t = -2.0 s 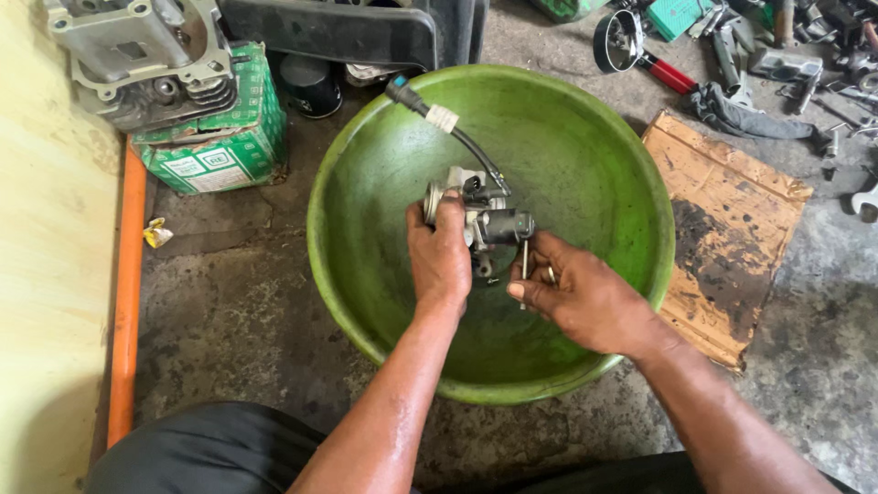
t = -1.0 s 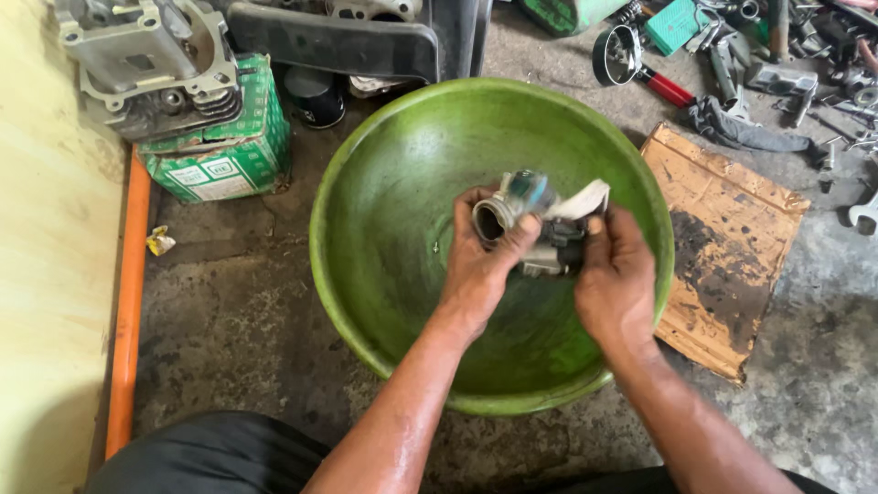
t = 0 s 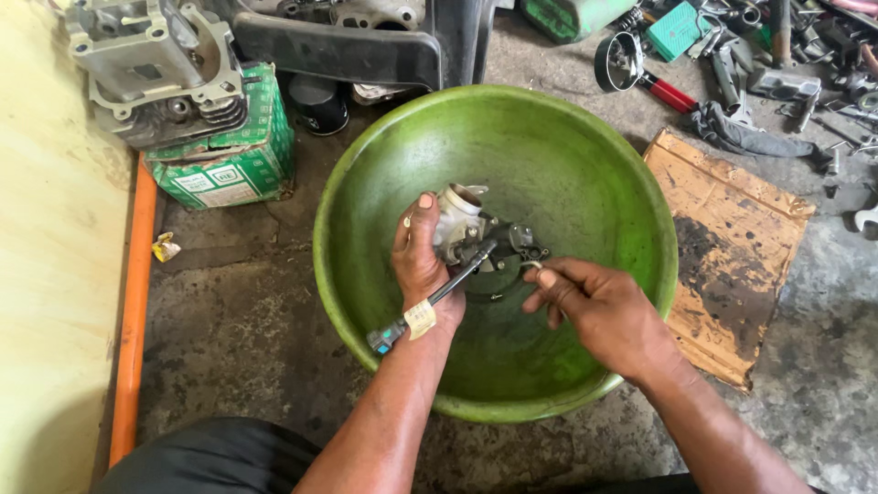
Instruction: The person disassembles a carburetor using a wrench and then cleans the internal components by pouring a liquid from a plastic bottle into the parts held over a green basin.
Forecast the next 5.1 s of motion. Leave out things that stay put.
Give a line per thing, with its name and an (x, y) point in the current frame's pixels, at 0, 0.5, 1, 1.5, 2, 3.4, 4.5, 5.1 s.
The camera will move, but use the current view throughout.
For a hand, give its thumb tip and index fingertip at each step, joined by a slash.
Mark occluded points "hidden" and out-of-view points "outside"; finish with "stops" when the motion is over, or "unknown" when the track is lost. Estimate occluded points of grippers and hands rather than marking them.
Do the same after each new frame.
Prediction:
metal carburetor body with black hose: (460, 231) (460, 224) (459, 221) (462, 222) (476, 242) (462, 236) (471, 246) (464, 244)
L-shaped hex key wrench: (536, 269) (540, 293) (542, 300) (528, 304) (588, 243) (530, 250) (545, 256) (524, 252)
black cylindrical solenoid valve: (510, 240) (511, 238) (512, 240) (515, 245) (517, 260) (505, 248) (516, 255) (504, 247)
left hand: (422, 200)/(436, 196) (431, 201)/(435, 193) (439, 203)/(436, 189) (465, 209)/(445, 184) (448, 194)/(466, 212) (420, 200)/(440, 213) (429, 207)/(454, 216) (420, 208)/(455, 216)
right hand: (545, 280)/(532, 285) (532, 268)/(516, 284) (529, 271)/(518, 284) (525, 274)/(506, 289) (562, 267)/(537, 247) (526, 255)/(535, 219) (581, 221)/(561, 221) (553, 252)/(528, 236)

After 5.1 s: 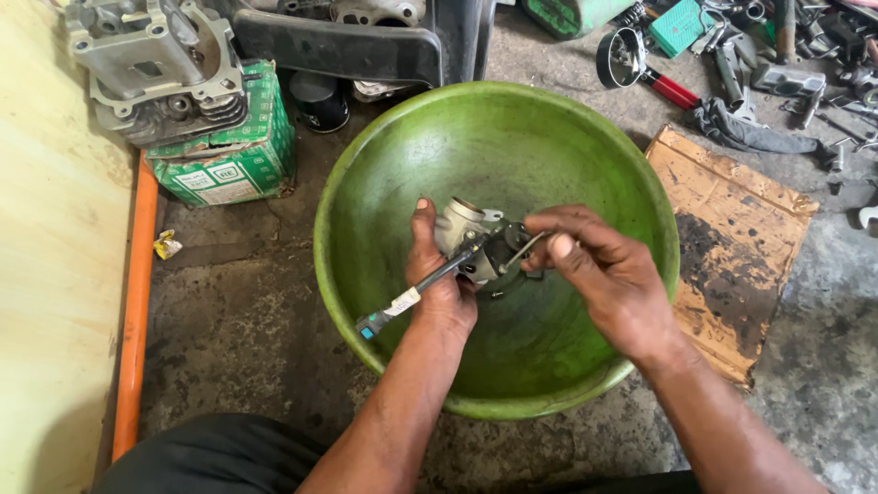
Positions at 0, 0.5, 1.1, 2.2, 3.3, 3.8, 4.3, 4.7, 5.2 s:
metal carburetor body with black hose: (466, 240) (466, 240) (468, 240) (461, 235) (474, 240) (480, 239) (470, 233) (479, 236) (490, 238)
L-shaped hex key wrench: (527, 248) (538, 239) (543, 236) (541, 229) (537, 249) (559, 251) (536, 238) (554, 236) (561, 246)
black cylindrical solenoid valve: (506, 243) (506, 247) (507, 246) (502, 234) (518, 241) (524, 248) (510, 237) (519, 245) (526, 257)
left hand: (422, 204)/(457, 212) (418, 206)/(450, 211) (423, 203)/(449, 212) (408, 205)/(448, 208) (426, 208)/(462, 213) (432, 203)/(467, 208) (421, 201)/(458, 207) (433, 204)/(476, 210) (450, 199)/(498, 210)
right hand: (556, 248)/(530, 232) (589, 222)/(574, 210) (554, 247)/(538, 204) (584, 226)/(562, 206) (562, 238)/(562, 250) (599, 210)/(573, 204) (578, 226)/(548, 213) (600, 215)/(570, 218) (563, 256)/(559, 196)

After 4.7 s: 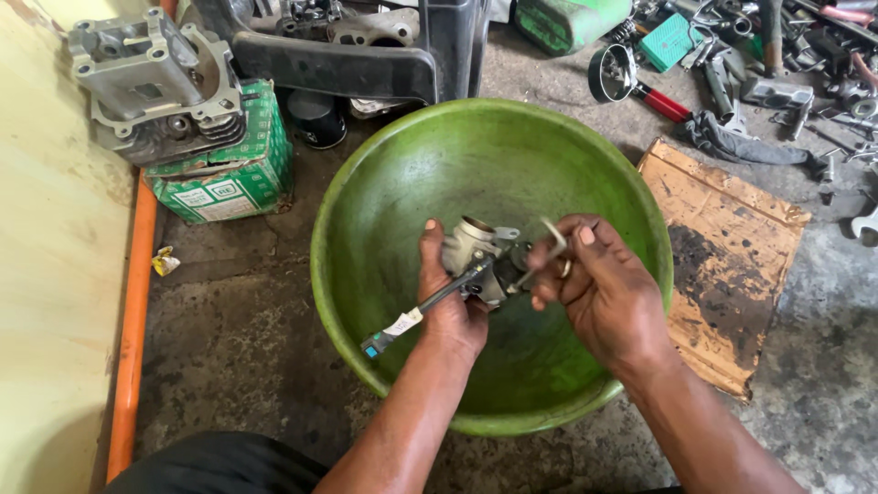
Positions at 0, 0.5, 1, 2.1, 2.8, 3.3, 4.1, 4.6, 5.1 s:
metal carburetor body with black hose: (473, 257) (484, 258) (493, 261) (499, 262) (496, 263) (494, 260) (505, 264) (503, 264) (517, 271)
L-shaped hex key wrench: (546, 257) (553, 267) (570, 260) (555, 255) (569, 269) (563, 287) (584, 269) (586, 275) (600, 308)
black cylindrical solenoid valve: (513, 265) (520, 276) (516, 300) (527, 296) (521, 307) (522, 297) (538, 301) (521, 304) (525, 319)
left hand: (427, 226)/(470, 230) (443, 220)/(491, 230) (443, 214)/(510, 227) (448, 219)/(508, 231) (443, 220)/(514, 230) (443, 216)/(502, 231) (458, 221)/(504, 232) (455, 219)/(515, 236) (483, 217)/(526, 245)
right hand: (590, 236)/(561, 239) (555, 277)/(550, 217) (576, 273)/(572, 236) (558, 276)/(546, 236) (583, 267)/(585, 248) (571, 282)/(546, 269) (609, 237)/(581, 261) (565, 299)/(550, 261) (559, 333)/(553, 316)

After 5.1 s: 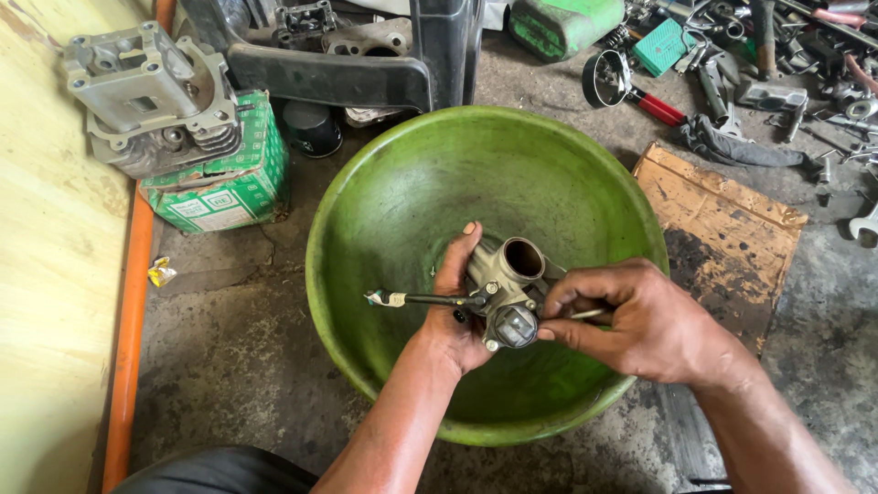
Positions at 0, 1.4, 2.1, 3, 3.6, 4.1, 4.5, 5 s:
metal carburetor body with black hose: (505, 277) (502, 280) (500, 277) (473, 264) (447, 250) stops
L-shaped hex key wrench: (586, 314) hidden hidden (558, 276) hidden hidden hidden hidden
black cylindrical solenoid valve: (513, 325) (513, 322) (516, 318) (504, 286) (495, 260) (506, 263) stops
left hand: (470, 224)/(514, 251) (468, 229)/(512, 256) (468, 231)/(505, 251) (429, 227)/(474, 243) (402, 235)/(427, 237) (417, 230)/(431, 234) (421, 230)/(429, 235) (418, 231)/(422, 234)
right hand: (545, 339)/(540, 322) (544, 314)/(518, 298) (544, 313)/(518, 298) (553, 302)/(530, 259) (501, 292)/(525, 309) (499, 289)/(511, 317) (508, 284)/(526, 317) (510, 288)/(524, 311)

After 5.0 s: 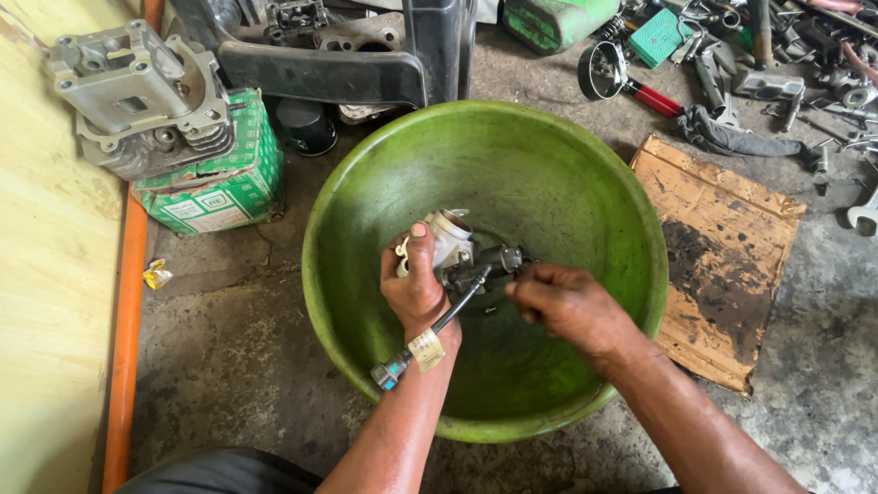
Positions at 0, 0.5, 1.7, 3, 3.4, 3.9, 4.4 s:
metal carburetor body with black hose: (447, 247) (457, 248) (431, 244) (443, 251) (448, 253) (452, 266) (454, 265)
L-shaped hex key wrench: hidden hidden (555, 335) (554, 322) (554, 320) stops
black cylindrical solenoid valve: (499, 261) (506, 276) (575, 264) (564, 271) (574, 276) (582, 283) (584, 285)
left hand: (414, 230)/(419, 233) (439, 231)/(434, 231) (349, 210)/(425, 190) (381, 208)/(432, 214) (392, 213)/(422, 218) (414, 221)/(435, 235) (416, 222)/(438, 235)
right hand: (508, 286)/(523, 308) (503, 273)/(510, 271) (590, 247)/(555, 260) (579, 227)/(541, 229) (582, 246)/(569, 245) (596, 254)/(576, 260) (596, 258)/(577, 235)

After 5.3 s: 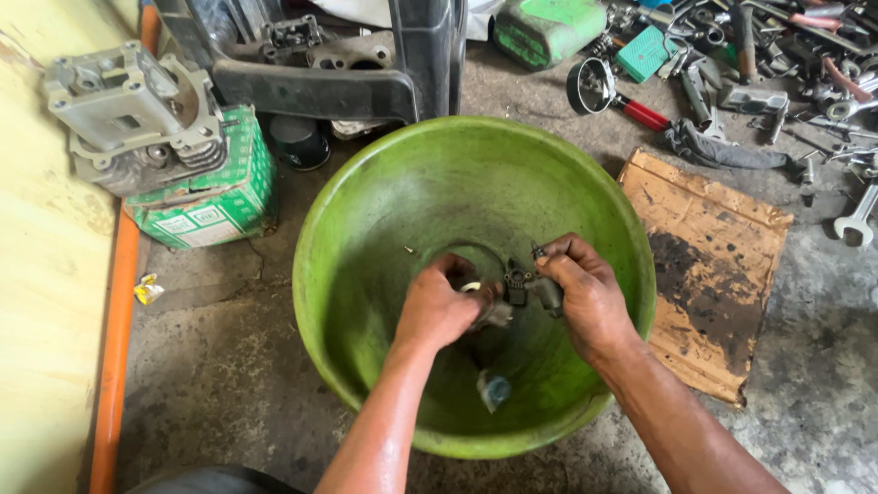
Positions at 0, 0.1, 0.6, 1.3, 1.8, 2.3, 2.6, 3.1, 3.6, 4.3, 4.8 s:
black cylindrical solenoid valve: (546, 287) (548, 284) (467, 245) (441, 253) (419, 244) (450, 252) (465, 249) (497, 247) (513, 271) (524, 287) (527, 292)
plastic bottle of orange liquid with purple cap: hidden hidden (868, 424) (868, 424) (817, 404) (819, 304) (743, 200) (695, 183) (662, 194) (661, 194) (665, 187)
left hand: (495, 289)/(469, 274) (480, 262)/(462, 255) (478, 240)/(480, 237) (461, 247)/(463, 250) (439, 238)/(440, 244) (469, 248)/(473, 256) (489, 242)/(492, 252) (524, 244)/(514, 244) (541, 269)/(535, 270) (534, 271)/(537, 279) (540, 272)/(532, 279)
right hand: (547, 261)/(547, 257) (549, 257)/(546, 251) (547, 283)/(558, 265) (607, 269)/(632, 249) outside/(853, 378) (838, 251)/(773, 267) (811, 168)/(720, 173) (756, 173)/(682, 159) (693, 186)/(639, 178) (675, 190)/(636, 182) (664, 190)/(637, 177)

